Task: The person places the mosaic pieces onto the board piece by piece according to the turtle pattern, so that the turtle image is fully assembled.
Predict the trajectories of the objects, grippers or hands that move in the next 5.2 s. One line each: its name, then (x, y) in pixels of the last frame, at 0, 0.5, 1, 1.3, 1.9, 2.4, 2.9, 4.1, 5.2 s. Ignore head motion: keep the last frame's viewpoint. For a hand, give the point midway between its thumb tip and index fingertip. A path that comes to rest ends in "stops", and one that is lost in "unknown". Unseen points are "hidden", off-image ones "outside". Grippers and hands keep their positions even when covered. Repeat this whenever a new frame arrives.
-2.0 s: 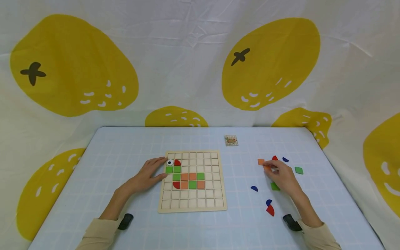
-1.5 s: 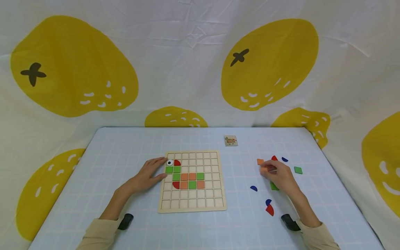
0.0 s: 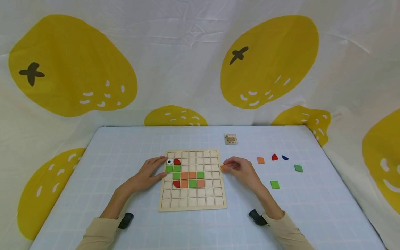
orange square tile: (223, 167) (212, 170) (207, 175) stops
light green square tile: (275, 185) (275, 185) (275, 185) (275, 185) (275, 185) (275, 185) (275, 185) (275, 185) (264, 180)
right hand: (224, 168) (212, 171) (207, 175) (207, 176) (207, 176) (211, 174) (230, 172) (269, 182) (264, 180)

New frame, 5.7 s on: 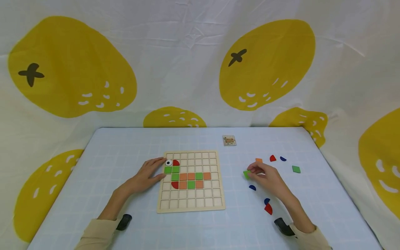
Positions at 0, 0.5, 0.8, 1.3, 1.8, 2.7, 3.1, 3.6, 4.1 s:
light green square tile: (247, 174) (230, 173) (222, 175) (210, 180) (207, 183) stops
right hand: (248, 174) (231, 173) (222, 176) (211, 181) (207, 184) (214, 181) (225, 177) (245, 170) (262, 166)

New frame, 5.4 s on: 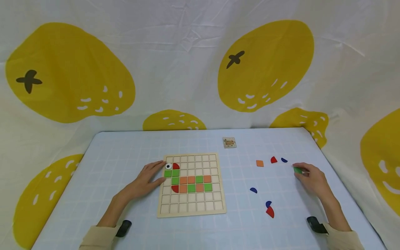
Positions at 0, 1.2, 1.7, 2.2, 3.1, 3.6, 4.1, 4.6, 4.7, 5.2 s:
darker green square tile: (298, 170) (277, 167) (259, 166) (243, 164) (215, 165) (200, 167) (192, 170) stops
right hand: (296, 172) (279, 168) (261, 166) (244, 164) (215, 165) (200, 168) (191, 170) (190, 172) (191, 172) (202, 168)

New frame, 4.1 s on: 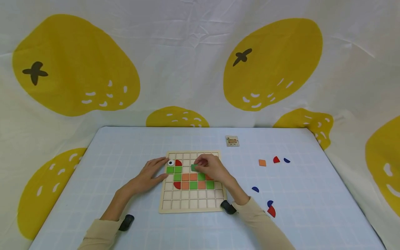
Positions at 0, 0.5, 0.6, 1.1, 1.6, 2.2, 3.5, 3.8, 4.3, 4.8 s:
orange square tile: (262, 162) (262, 162) (262, 162) (262, 162) (262, 162) hidden (258, 161) (250, 159) (236, 158) (221, 160)
right hand: (194, 168) (193, 170) (194, 169) (205, 166) (224, 162) (249, 159) (255, 163) (248, 160) (234, 159) (221, 160)

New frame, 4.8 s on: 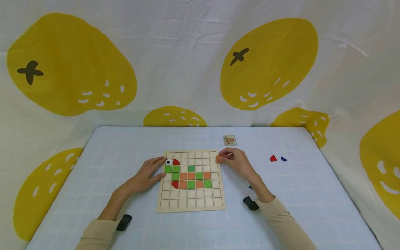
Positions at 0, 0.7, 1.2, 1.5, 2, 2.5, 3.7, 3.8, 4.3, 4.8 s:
orange square tile: (219, 159) (203, 164) (199, 168) stops
right hand: (218, 159) (202, 164) (198, 168) (198, 168) (209, 169) (224, 172) (260, 192) (262, 196) (268, 209) (265, 208)

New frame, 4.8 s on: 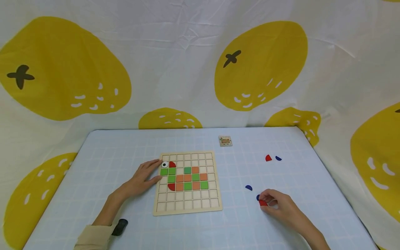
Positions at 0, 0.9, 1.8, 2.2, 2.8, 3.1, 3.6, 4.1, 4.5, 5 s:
red quarter-circle tile: (263, 203) (246, 192) (226, 173) (216, 166) (200, 160) (193, 160) (183, 165) (180, 170) stops
right hand: (261, 207) (244, 196) (223, 177) (214, 170) (199, 163) (193, 161) (183, 165) (178, 169) (177, 171) (181, 169)

